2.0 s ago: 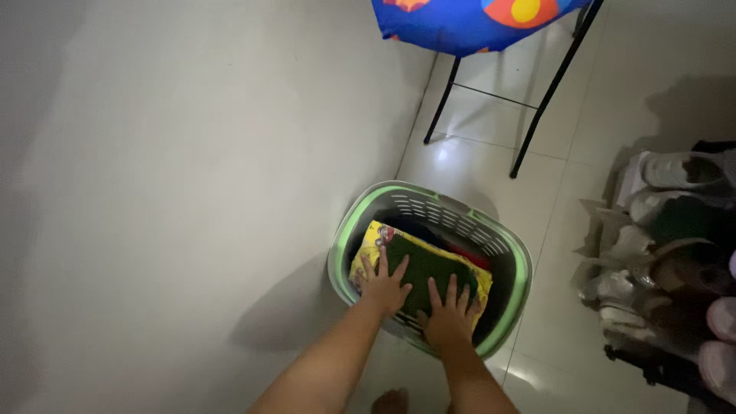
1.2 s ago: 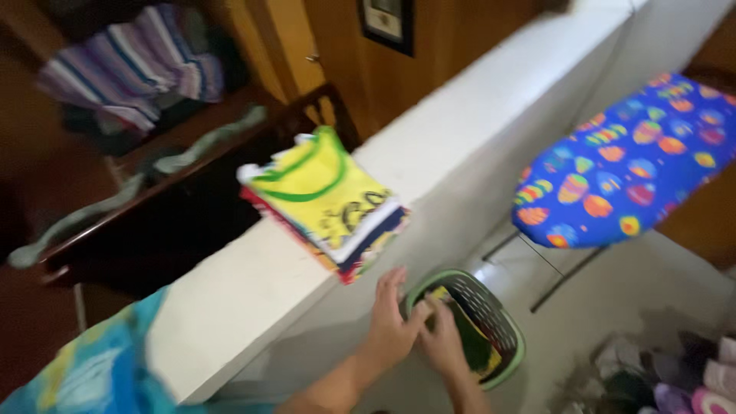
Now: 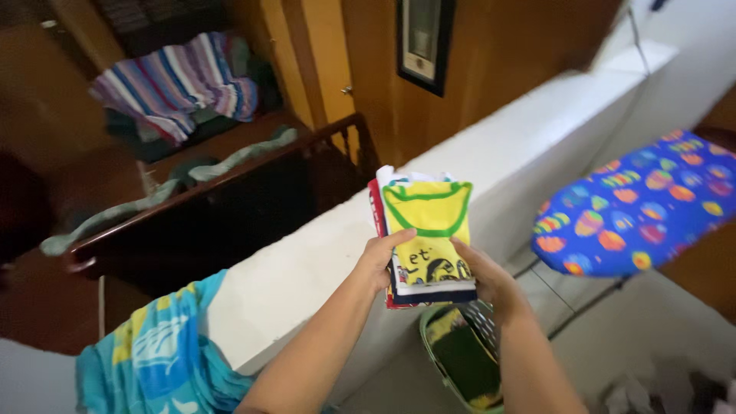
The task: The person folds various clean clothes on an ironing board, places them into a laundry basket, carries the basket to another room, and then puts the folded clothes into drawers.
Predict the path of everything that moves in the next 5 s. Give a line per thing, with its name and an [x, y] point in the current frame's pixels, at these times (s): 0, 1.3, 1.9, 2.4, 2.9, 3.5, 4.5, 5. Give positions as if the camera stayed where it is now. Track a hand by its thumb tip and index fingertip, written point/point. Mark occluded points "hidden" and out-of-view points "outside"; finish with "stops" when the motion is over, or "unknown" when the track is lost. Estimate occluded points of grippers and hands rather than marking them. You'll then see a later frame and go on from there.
gray laundry basket with green handles: [462, 351] [462, 351] [462, 351] [462, 351] [469, 366] [455, 392] outside outside
stack of folded clothes with yellow top: [425, 239] [446, 395] [434, 387] [425, 381] [430, 396] outside outside outside
left hand: [413, 232]/[417, 234] outside/[433, 407] [422, 381]/[417, 395] [412, 382]/[409, 397] [411, 333]/[391, 317] [384, 351]/[374, 351] [344, 386]/[347, 396] [319, 405]/outside
right hand: [455, 242]/[437, 245] [472, 410]/[482, 395] [437, 395]/[456, 368] [415, 390]/[440, 363] outside outside outside outside

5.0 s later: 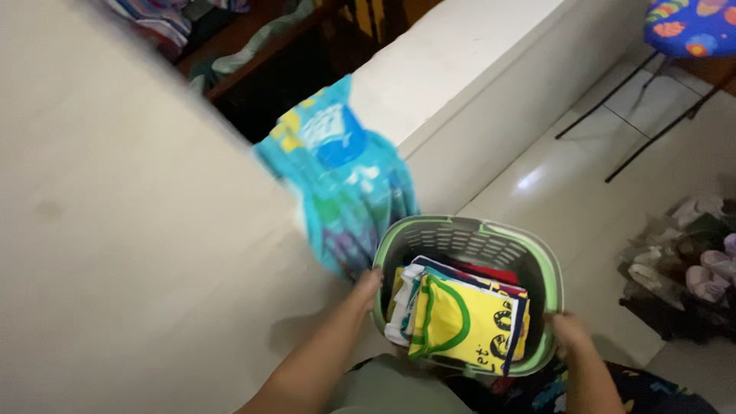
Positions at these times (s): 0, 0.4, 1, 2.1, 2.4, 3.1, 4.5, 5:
gray laundry basket with green handles: [467, 294] [463, 303] [458, 305] [445, 298] [452, 300] [462, 294] [423, 267] [430, 258]
stack of folded clothes with yellow top: [460, 319] [462, 318] [461, 322] [454, 318] [456, 321] [458, 313] [447, 305] [447, 297]
left hand: [382, 261]/[387, 272] [383, 265]/[387, 275] [382, 267]/[385, 275] [380, 272]/[380, 277] [383, 271]/[387, 276] [387, 260]/[389, 266] [376, 258]/[373, 260] [378, 254]/[374, 258]
right hand: [543, 312]/[552, 312] [543, 313]/[543, 313] [539, 313]/[538, 320] [530, 309]/[525, 312] [539, 313]/[539, 319] [541, 304]/[540, 310] [523, 292]/[526, 298] [523, 288]/[530, 299]

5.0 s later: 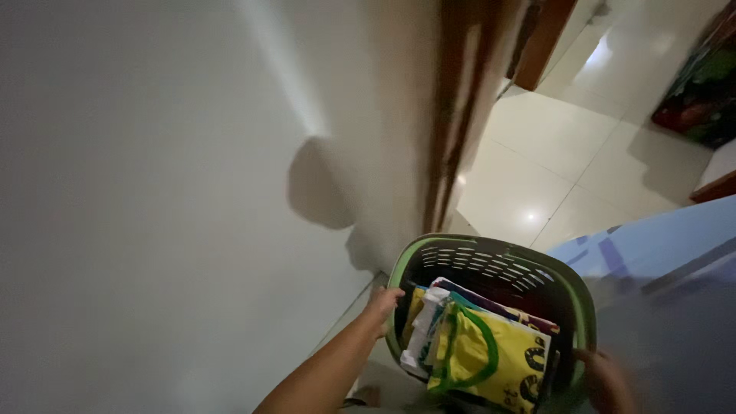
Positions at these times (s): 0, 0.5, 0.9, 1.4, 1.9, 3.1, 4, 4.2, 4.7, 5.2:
gray laundry basket with green handles: [491, 322] [489, 313] [488, 318] [488, 316] [489, 312] [484, 307] [484, 307] [481, 308] [487, 312] [491, 329]
stack of folded clothes with yellow top: [483, 350] [481, 339] [479, 348] [483, 344] [480, 339] [475, 332] [476, 334] [475, 334] [481, 342] [483, 362]
left hand: [402, 290]/[395, 293] [404, 292]/[395, 290] [402, 298]/[393, 296] [403, 298]/[397, 298] [402, 294]/[397, 295] [402, 342]/[401, 329] [402, 335]/[410, 333] [404, 334]/[407, 331] [405, 320]/[405, 317] [408, 312]/[404, 308]
right hand: [573, 346]/[579, 358] [567, 366]/[569, 339] [579, 363]/[573, 360] [587, 377]/[582, 366] [596, 356]/[591, 364] [589, 389]/[590, 395] [588, 395]/[590, 396] [587, 394]/[588, 395] [587, 374]/[588, 378] [657, 382]/[642, 386]

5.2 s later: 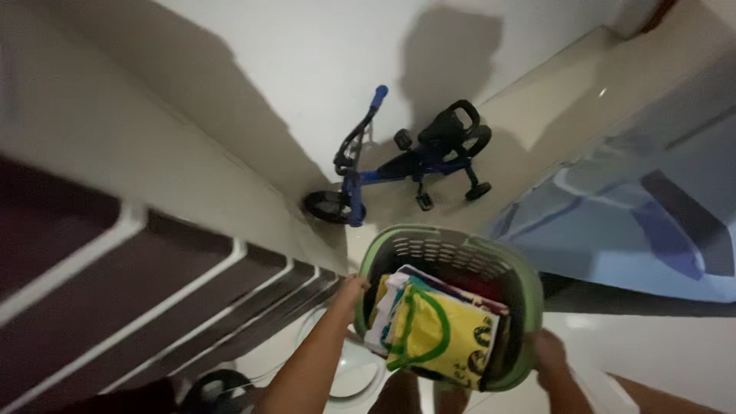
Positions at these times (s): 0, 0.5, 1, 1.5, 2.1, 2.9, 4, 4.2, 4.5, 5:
gray laundry basket with green handles: [449, 306] [441, 294] [437, 304] [439, 284] stops
stack of folded clothes with yellow top: [437, 330] [423, 333] [420, 334] [429, 306] stops
white standing fan: [345, 368] [345, 368] [345, 368] [345, 368] [345, 368] outside outside outside outside outside
left hand: [366, 285]/[365, 283] [368, 269]/[370, 275] [377, 284]/[357, 278] [368, 413]/[328, 388] outside outside unknown
right hand: [525, 331]/[519, 335] [510, 313]/[504, 314] [488, 331]/[503, 328] outside/[423, 405] outside outside unknown

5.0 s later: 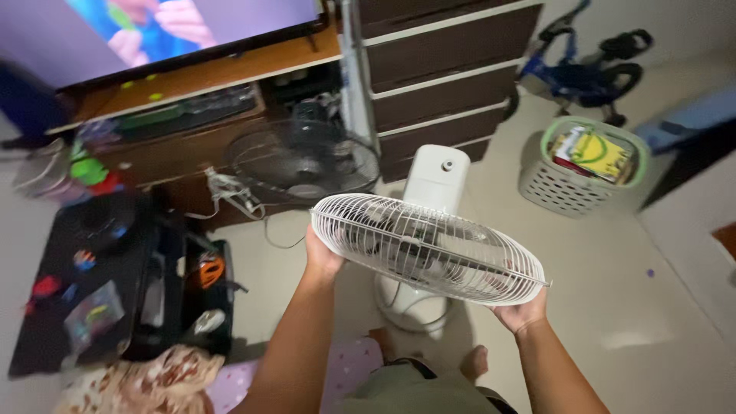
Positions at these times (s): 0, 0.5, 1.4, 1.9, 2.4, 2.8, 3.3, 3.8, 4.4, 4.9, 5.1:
white standing fan: [428, 239] [387, 280] [303, 280] stops
dark brown plastic drawer: [439, 136] [439, 136] [439, 136] [439, 136] [439, 136] [439, 136] [439, 136] [439, 136] [444, 110] [455, 120] [460, 130]
left hand: [322, 214]/[338, 202] [309, 305]/[327, 278] [665, 258]/[645, 220] [640, 102]/[623, 70] [548, 95]/[534, 74] [504, 109]/[492, 94] [491, 117]/[475, 110] [466, 101]/[464, 102] [469, 106]/[466, 107] [485, 129]/[484, 132] [489, 140]/[488, 142]
right hand: [523, 259]/[496, 250] [492, 295]/[466, 286] [713, 258]/[730, 224] [657, 107]/[670, 75] [562, 86]/[567, 64] [515, 109]/[517, 93] [506, 121]/[506, 110] [483, 100]/[484, 99] [489, 112]/[487, 112] [504, 123]/[502, 128] [508, 134]/[507, 139]

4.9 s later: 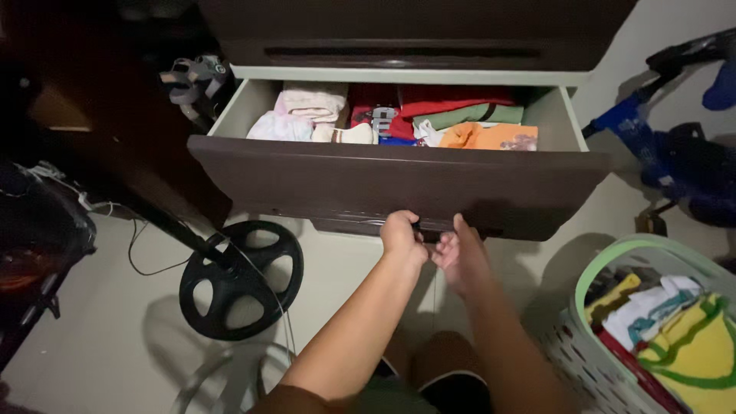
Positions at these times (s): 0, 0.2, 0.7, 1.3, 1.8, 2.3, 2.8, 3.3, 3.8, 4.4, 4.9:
stack of folded clothes with yellow top: [684, 343] [684, 343] [684, 343] [683, 356] [682, 348] [683, 334] [690, 340] [688, 345] [689, 343] outside outside
dark brown plastic drawer: [397, 167] [396, 192] [399, 183] stops
left hand: [412, 216]/[408, 222] [408, 250]/[403, 255] [531, 310]/[523, 304] outside outside outside outside outside outside outside outside
right hand: [459, 218]/[453, 230] [457, 255]/[451, 267] [566, 321]/[558, 315] outside outside outside outside outside outside outside outside

